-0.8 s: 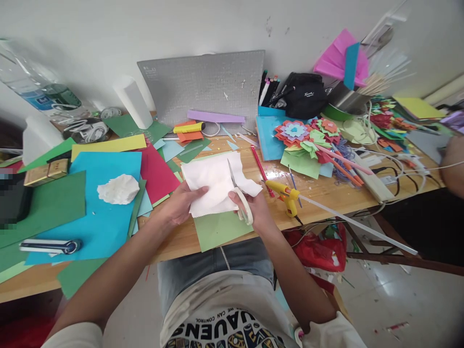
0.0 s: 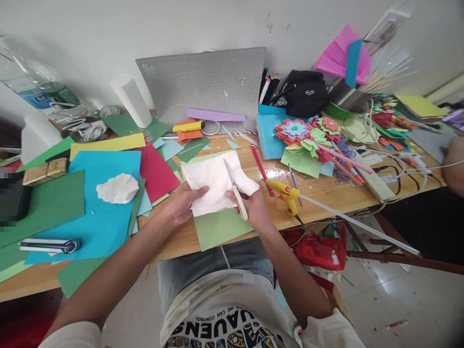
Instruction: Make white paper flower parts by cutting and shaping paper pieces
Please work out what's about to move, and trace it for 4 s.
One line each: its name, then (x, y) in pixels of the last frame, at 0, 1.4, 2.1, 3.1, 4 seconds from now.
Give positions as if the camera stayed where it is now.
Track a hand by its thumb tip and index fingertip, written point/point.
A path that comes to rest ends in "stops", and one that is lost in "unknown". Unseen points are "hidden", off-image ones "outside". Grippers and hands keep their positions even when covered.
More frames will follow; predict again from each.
white-handled scissors: (236, 191) (234, 190) (249, 218) hidden (230, 208)
white tissue sheet: (211, 183) (210, 189) (201, 181) (194, 170) (196, 172)
left hand: (213, 189)/(213, 179) (215, 191)/(214, 181) (203, 182)/(200, 172) (196, 175)/(191, 160) (204, 183)/(195, 161)
right hand: (226, 195)/(232, 192) (224, 189)/(228, 194) (251, 209)/(233, 220) unknown

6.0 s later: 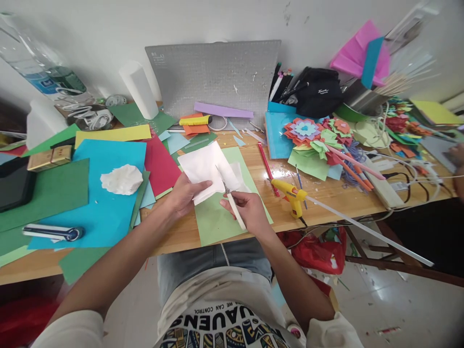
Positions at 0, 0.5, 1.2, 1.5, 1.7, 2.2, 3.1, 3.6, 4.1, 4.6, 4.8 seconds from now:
white-handled scissors: (231, 199) (231, 200) (230, 199) (230, 199) (231, 198) (229, 192) (226, 191) (227, 191) (227, 190) stops
white tissue sheet: (204, 172) (204, 173) (201, 172) (201, 173) (200, 172) (204, 177) (205, 180) (206, 182) stops
left hand: (216, 182)/(208, 163) (211, 175)/(208, 165) (208, 170)/(206, 164) (210, 174)/(202, 161) (211, 173)/(201, 161) (216, 178)/(209, 167) (207, 169)/(207, 171) (210, 170)/(210, 171) (210, 171)/(209, 173) stops
right hand: (220, 204)/(225, 208) (222, 205)/(227, 209) (219, 205)/(227, 209) (218, 204)/(227, 210) (221, 207)/(228, 210) (219, 200)/(226, 203) (214, 193)/(217, 197) (215, 192)/(219, 198) (215, 192)/(216, 196) (215, 189)/(217, 194) (214, 188)/(218, 195)

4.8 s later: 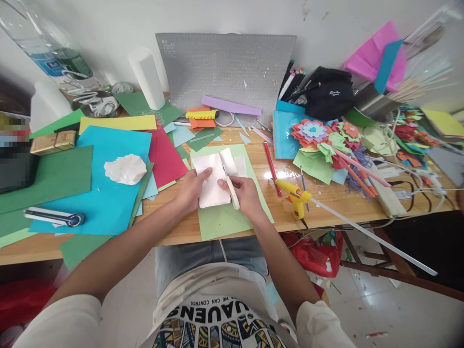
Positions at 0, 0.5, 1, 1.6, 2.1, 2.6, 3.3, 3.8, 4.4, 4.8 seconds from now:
white-handled scissors: (230, 184) (229, 183) (244, 194) (227, 210) (227, 210) (226, 208) (226, 209) (225, 205) (223, 202) (223, 200)
white tissue sheet: (211, 180) (210, 179) (201, 165) (196, 161) (198, 162) (198, 162) (200, 164) (203, 169) stops
left hand: (216, 168)/(215, 170) (211, 167)/(211, 169) (196, 156)/(197, 153) (202, 159)/(197, 145) (206, 165)/(202, 151) (205, 164)/(202, 151) (200, 160)/(201, 148) (205, 164)/(206, 151) (205, 164)/(206, 152) (200, 161)/(204, 159)
right hand: (219, 183)/(221, 191) (218, 180)/(224, 191) (235, 196)/(233, 197) (214, 219)/(218, 213) (215, 217)/(220, 214) (215, 214)/(221, 216) (215, 219)/(221, 217) (214, 212)/(219, 212) (212, 210)/(217, 210) (212, 209)/(221, 212)

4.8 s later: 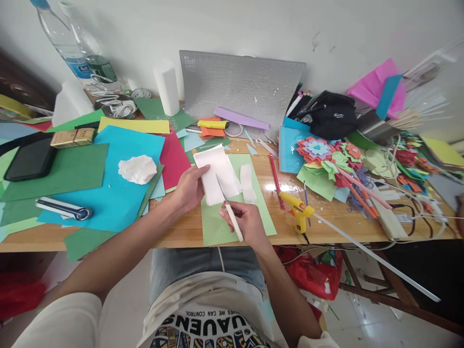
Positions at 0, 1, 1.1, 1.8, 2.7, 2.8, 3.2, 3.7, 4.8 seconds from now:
white-handled scissors: (229, 207) (235, 203) (235, 202) (231, 200) (237, 200) (237, 199) (232, 194) (229, 193) (229, 191)
left hand: (210, 167)/(214, 165) (222, 171)/(223, 168) (223, 171)/(222, 167) (220, 169)/(220, 167) (218, 168)/(221, 165) (218, 169)/(222, 166) (219, 171)/(223, 169) (215, 163)/(214, 173) (218, 166)/(217, 179)
right hand: (218, 214)/(225, 218) (223, 207)/(232, 214) (223, 208)/(231, 214) (220, 206)/(228, 214) (226, 206)/(233, 213) (225, 204)/(233, 212) (222, 200)/(229, 205) (218, 199)/(225, 204) (218, 197)/(227, 204)

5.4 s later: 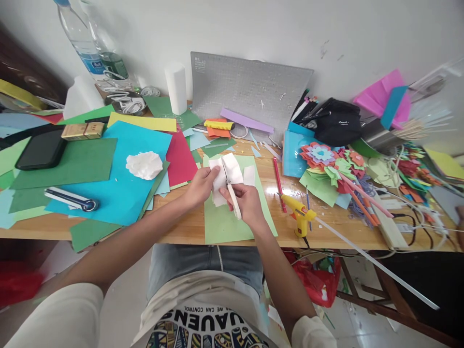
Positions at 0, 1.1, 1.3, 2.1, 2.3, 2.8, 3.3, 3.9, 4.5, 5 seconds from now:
white-handled scissors: (231, 189) (231, 193) (237, 200) (257, 218) (256, 218) (271, 217) (271, 216) (270, 214) (268, 214) (273, 216)
white tissue sheet: (218, 180) (216, 181) (214, 178) (183, 146) (176, 143) (188, 154) (189, 150) stops
white tissue strip: (249, 177) (249, 177) (249, 177) (249, 177) (249, 177) (249, 177) (249, 177) (249, 177) (249, 177) (254, 187)
layered white tissue strips: hidden (233, 173) (233, 173) (233, 173) (233, 173) (233, 173) (237, 179) (233, 183) (194, 144) (189, 152)
left hand: (223, 166)/(216, 184) (216, 165)/(223, 164) (213, 161)/(219, 160) (186, 129)/(189, 135) (182, 128)/(179, 126) (196, 143)/(195, 132) (233, 169)/(240, 174) (227, 177)/(233, 175) (205, 150)/(199, 145) (261, 174)/(253, 168)
right hand: (219, 192)/(227, 200) (224, 195)/(228, 201) (226, 205)/(226, 200) (248, 219)/(244, 216) (247, 219)/(243, 215) (263, 217)/(257, 215) (263, 215)/(259, 211) (263, 213)/(259, 211) (262, 214)/(258, 211) (266, 216)/(261, 212)

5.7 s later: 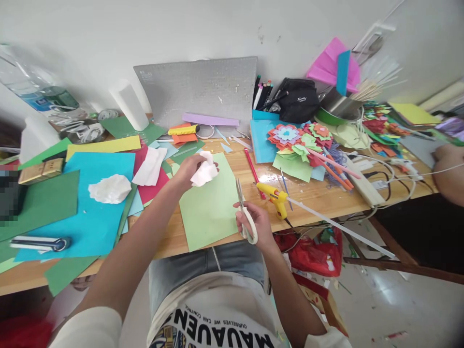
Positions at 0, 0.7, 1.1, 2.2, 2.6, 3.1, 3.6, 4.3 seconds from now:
white-handled scissors: (244, 210) (236, 199) (231, 199) (219, 200) (218, 200) (218, 201) (219, 203) (228, 191)
white tissue strip: (205, 170) (179, 190) (173, 184) (186, 188) (186, 192) (185, 193) (184, 195) (181, 186)
left hand: (208, 160)/(213, 161) (205, 178)/(204, 180) (199, 176)/(199, 179) (202, 184)/(203, 191) (203, 186)/(204, 193) (204, 188)/(204, 195) (204, 189)/(203, 198) (200, 178)/(198, 185)
right hand: (236, 214)/(235, 208) (231, 199)/(228, 199) unknown

